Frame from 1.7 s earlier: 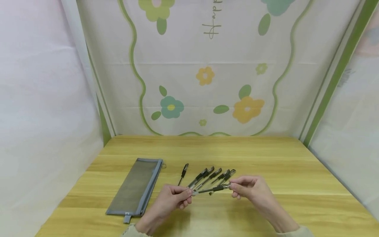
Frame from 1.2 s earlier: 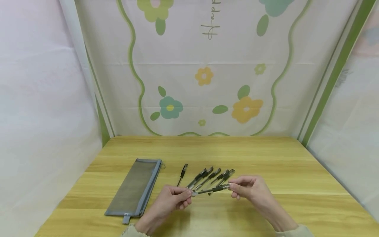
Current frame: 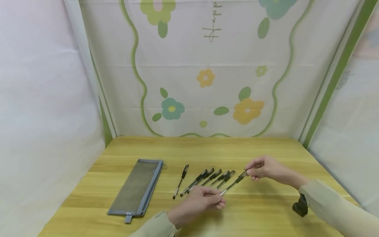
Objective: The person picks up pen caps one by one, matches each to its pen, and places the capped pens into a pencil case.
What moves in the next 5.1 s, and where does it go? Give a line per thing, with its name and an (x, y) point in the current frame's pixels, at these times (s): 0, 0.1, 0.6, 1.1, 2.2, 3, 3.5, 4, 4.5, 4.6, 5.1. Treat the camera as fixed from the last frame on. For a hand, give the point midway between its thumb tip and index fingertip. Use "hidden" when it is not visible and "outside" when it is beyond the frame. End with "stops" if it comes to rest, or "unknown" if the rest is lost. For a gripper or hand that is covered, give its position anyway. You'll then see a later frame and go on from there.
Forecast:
gray mesh pencil case: (137, 188) (137, 188) (137, 188) (137, 188) (137, 188) (137, 188) (137, 188) (141, 188) (144, 185) (145, 184) (148, 183)
left hand: (223, 201) (225, 202) (228, 203) (227, 201) (208, 189) (167, 171) (151, 174) (150, 180) (147, 179) (146, 178) (149, 175)
right hand: (249, 174) (248, 172) (247, 173) (249, 175) (240, 167) (232, 169) (232, 171) (233, 174) (234, 176) (232, 175) (199, 168)

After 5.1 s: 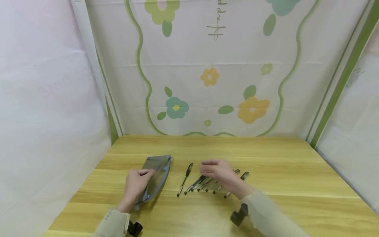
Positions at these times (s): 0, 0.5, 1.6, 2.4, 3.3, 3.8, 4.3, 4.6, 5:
gray mesh pencil case: (152, 180) (151, 181) (151, 182) (151, 183) (151, 183) (151, 180) (162, 180) (166, 180) (167, 181)
black gel pen: (185, 180) (185, 180) (185, 180) (185, 177) (186, 177) (184, 169) (181, 174) (176, 178) (174, 179)
left hand: (153, 173) (151, 174) (150, 176) (150, 176) (150, 176) (150, 173) (162, 173) (166, 173) (168, 175)
right hand: (202, 166) (190, 164) (183, 176) (183, 178) (184, 177) (183, 169) (180, 174) (175, 177) (174, 177)

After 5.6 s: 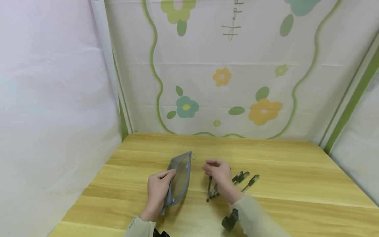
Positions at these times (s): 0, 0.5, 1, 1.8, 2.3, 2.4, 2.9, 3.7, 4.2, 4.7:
black gel pen: (210, 184) (210, 184) (211, 182) (204, 190) (205, 189) (206, 189) (208, 187) (209, 177) (206, 180) (199, 178)
right hand: (203, 165) (214, 164) (210, 168) (203, 187) (203, 189) (202, 190) (203, 187) (200, 175) (196, 178) (189, 178)

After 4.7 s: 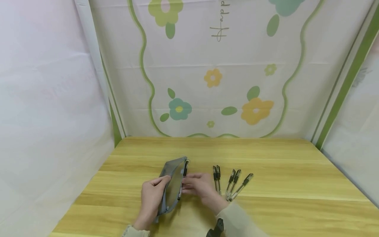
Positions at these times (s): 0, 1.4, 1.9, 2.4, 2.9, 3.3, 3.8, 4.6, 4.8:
right hand: (183, 181) (189, 179) (216, 163) (217, 167) (214, 168) (214, 168) (212, 169) stops

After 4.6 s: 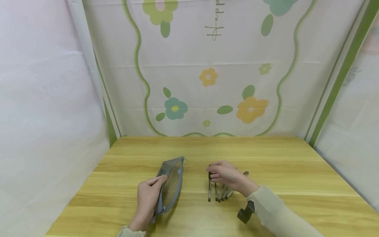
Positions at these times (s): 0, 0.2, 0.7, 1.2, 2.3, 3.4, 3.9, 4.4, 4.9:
black gel pen: (210, 183) (208, 183) (201, 187) (199, 189) (197, 191) (205, 183) (202, 187) (197, 184) (183, 188)
right hand: (209, 169) (207, 169) (202, 172) (197, 182) (193, 190) (201, 180) (198, 182) (194, 181) (182, 181)

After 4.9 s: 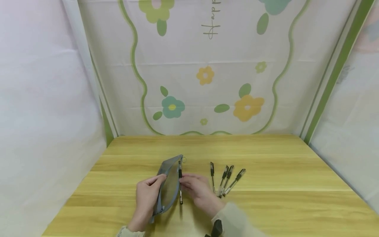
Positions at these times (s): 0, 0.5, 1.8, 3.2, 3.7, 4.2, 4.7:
black gel pen: (213, 179) (213, 179) (213, 179) (213, 179) (210, 181) (202, 182) (199, 186)
right hand: (180, 179) (177, 179) (184, 178) (217, 165) (212, 167) (203, 176) (200, 180)

